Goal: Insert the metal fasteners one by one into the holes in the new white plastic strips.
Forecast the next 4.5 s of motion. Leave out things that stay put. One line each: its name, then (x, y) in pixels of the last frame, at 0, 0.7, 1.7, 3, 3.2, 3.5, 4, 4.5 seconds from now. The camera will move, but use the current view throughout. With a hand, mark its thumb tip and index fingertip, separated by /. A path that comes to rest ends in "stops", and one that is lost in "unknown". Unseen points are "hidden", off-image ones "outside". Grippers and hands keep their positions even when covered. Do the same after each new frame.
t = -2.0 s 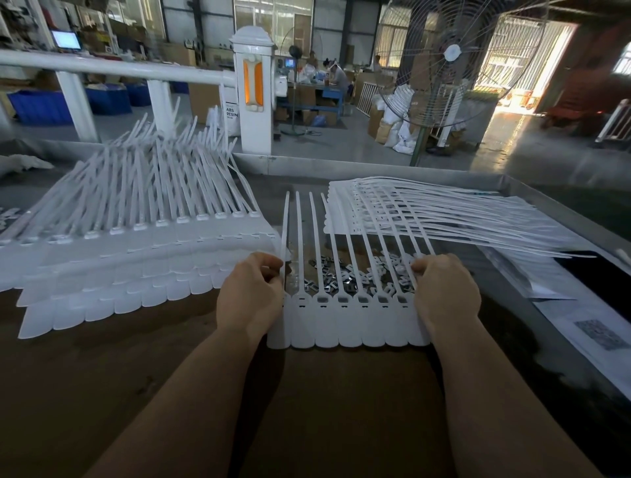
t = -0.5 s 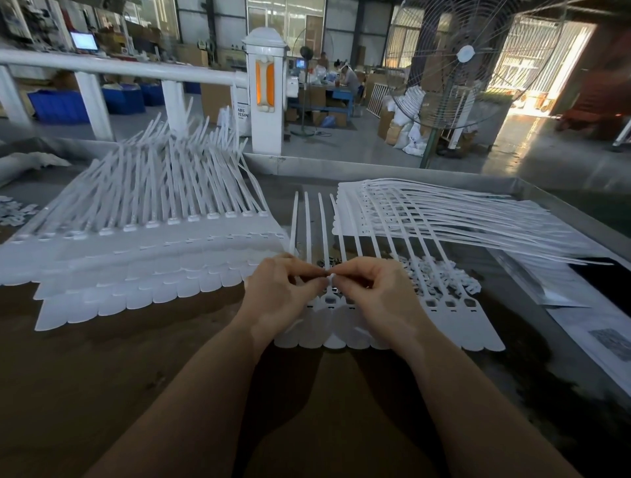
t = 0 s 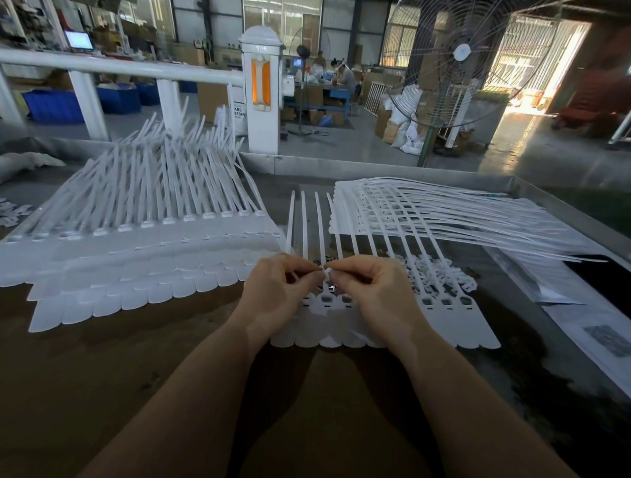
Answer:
small metal fastener: (326, 273) (326, 288) (325, 294) hidden hidden hidden hidden hidden
small metal fastener: hidden hidden hidden (336, 263) (347, 262) (350, 274) (348, 287) (346, 295)
left hand: (325, 269)/(327, 270) (313, 268)/(312, 269) (315, 271)/(313, 272) (309, 258)/(320, 269) (292, 265)/(290, 255) (293, 267)/(278, 264) stops
right hand: (329, 272)/(320, 265) (329, 284)/(322, 280) (323, 293)/(320, 292) (338, 261)/(333, 261) (349, 260)/(345, 254) (353, 270)/(345, 268) (347, 280)/(342, 284) (341, 287)/(342, 291)

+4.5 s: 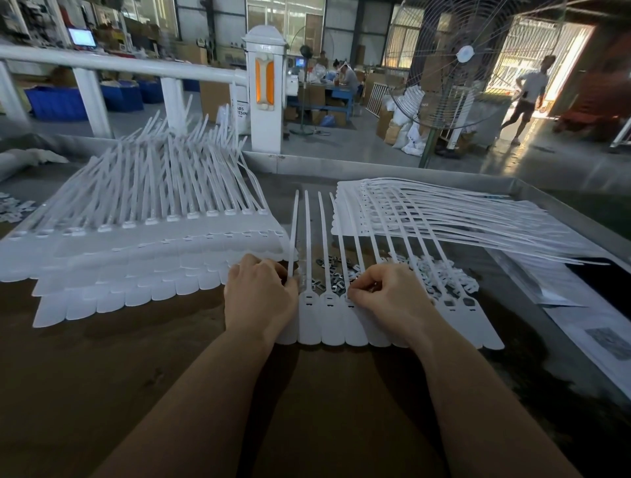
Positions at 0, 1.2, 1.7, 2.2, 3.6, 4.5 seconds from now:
small metal fastener: hidden hidden hidden hidden (408, 255) (370, 295)
right hand: (343, 286)/(345, 291) (349, 289)/(343, 286) (350, 288)/(343, 285) (427, 264)/(415, 258) (413, 250)/(402, 242) (366, 287)/(365, 292)

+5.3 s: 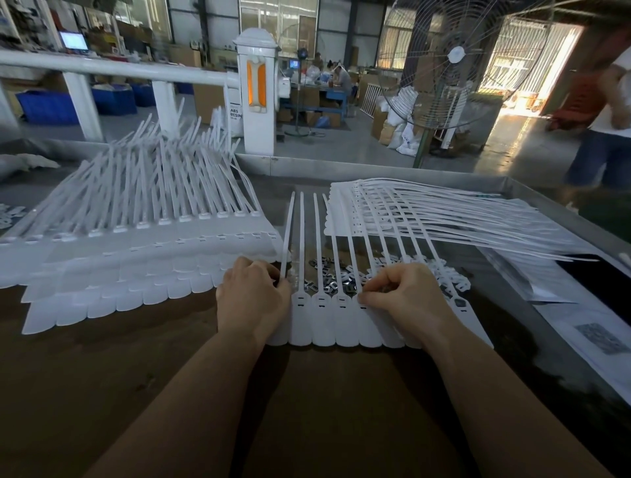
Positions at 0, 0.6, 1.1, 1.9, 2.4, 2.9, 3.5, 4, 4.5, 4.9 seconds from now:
small metal fastener: hidden (390, 267) (359, 295) (362, 287) (361, 293) (361, 292) hidden hidden hidden hidden
right hand: (356, 294)/(358, 292) (397, 268)/(387, 260) (360, 296)/(354, 291) (362, 288)/(357, 283) (359, 288)/(356, 291) (360, 292)/(358, 287) (399, 264)/(392, 259) (424, 278)/(413, 261) (420, 274)/(414, 263) (421, 270)/(420, 266)

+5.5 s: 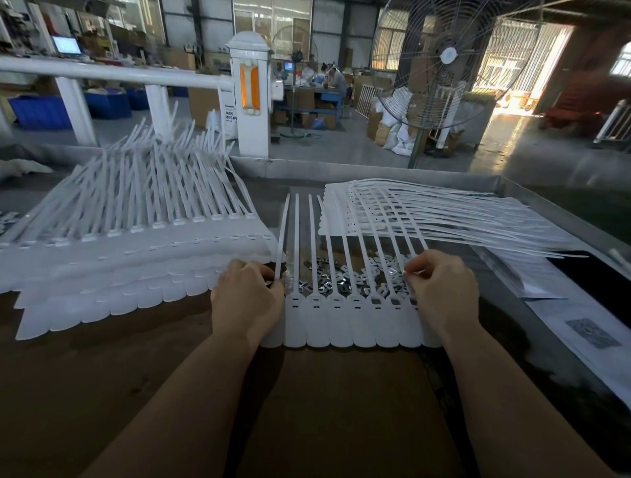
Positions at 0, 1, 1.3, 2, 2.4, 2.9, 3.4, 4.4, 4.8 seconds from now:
white plastic seal strip sheet: (356, 306) (356, 304) (355, 306) (355, 306) (355, 307) (353, 308) (355, 307) (344, 298) (343, 298)
small metal fastener: (405, 272) (372, 291) (370, 291) hidden hidden hidden hidden hidden hidden
small metal fastener: hidden hidden hidden hidden hidden (410, 262) (386, 272) (379, 283) (378, 288)
left hand: (280, 273)/(270, 268) (279, 273)/(270, 268) (278, 272)/(270, 268) (276, 272)/(270, 267) (276, 272)/(270, 266) (275, 273)/(268, 268) (276, 273)/(270, 268) (266, 265)/(263, 262) (266, 266)/(265, 264)
right hand: (407, 268)/(404, 266) (374, 292)/(367, 287) (373, 294)/(364, 285) (430, 268)/(415, 261) (413, 276)/(408, 270) (418, 257)/(414, 260) (394, 265)/(384, 271) (380, 275)/(373, 279) (376, 283)/(371, 284)

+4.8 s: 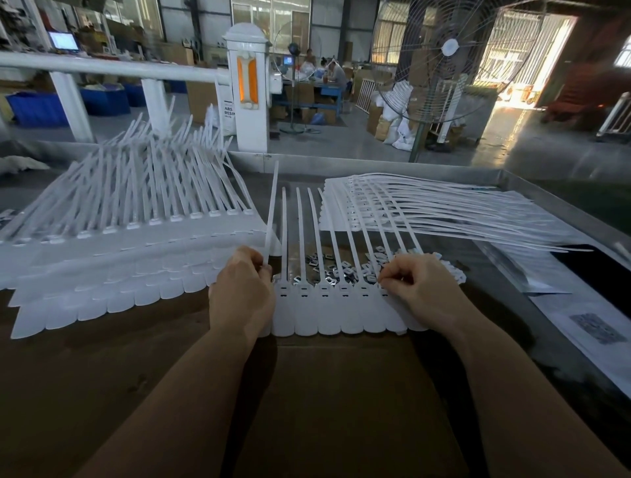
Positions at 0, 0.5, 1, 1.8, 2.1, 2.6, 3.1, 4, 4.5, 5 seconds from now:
small metal fastener: hidden hidden hidden (443, 265) (406, 261) (414, 259) (399, 258) (396, 280) stops
right hand: (378, 278)/(373, 279) (376, 281)/(376, 278) (441, 266)/(430, 250) (453, 261)/(446, 257) (413, 257)/(405, 256) (424, 256)/(415, 250) (404, 259)/(397, 252) (402, 279)/(392, 275) (401, 282)/(394, 275) (396, 282)/(391, 274)

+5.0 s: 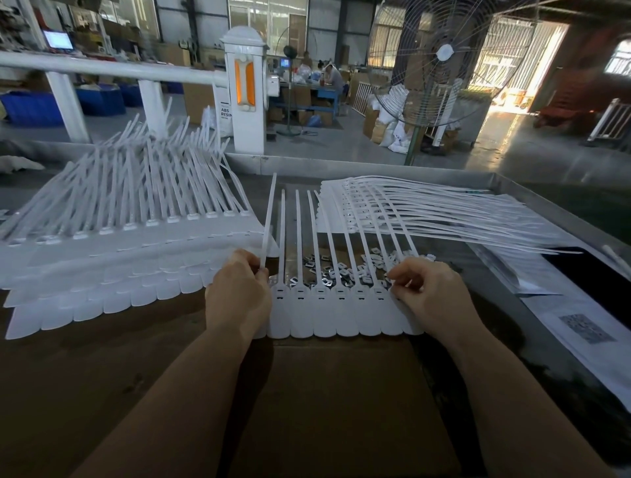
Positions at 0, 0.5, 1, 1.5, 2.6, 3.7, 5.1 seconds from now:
small metal fastener: hidden hidden hidden (438, 274) (427, 267) (409, 264) (412, 288)
right hand: (391, 284)/(386, 275) (397, 281)/(389, 279) (452, 281)/(429, 261) (444, 274)/(438, 265) (430, 264)/(428, 261) (413, 265)/(408, 256) (411, 284)/(410, 284)

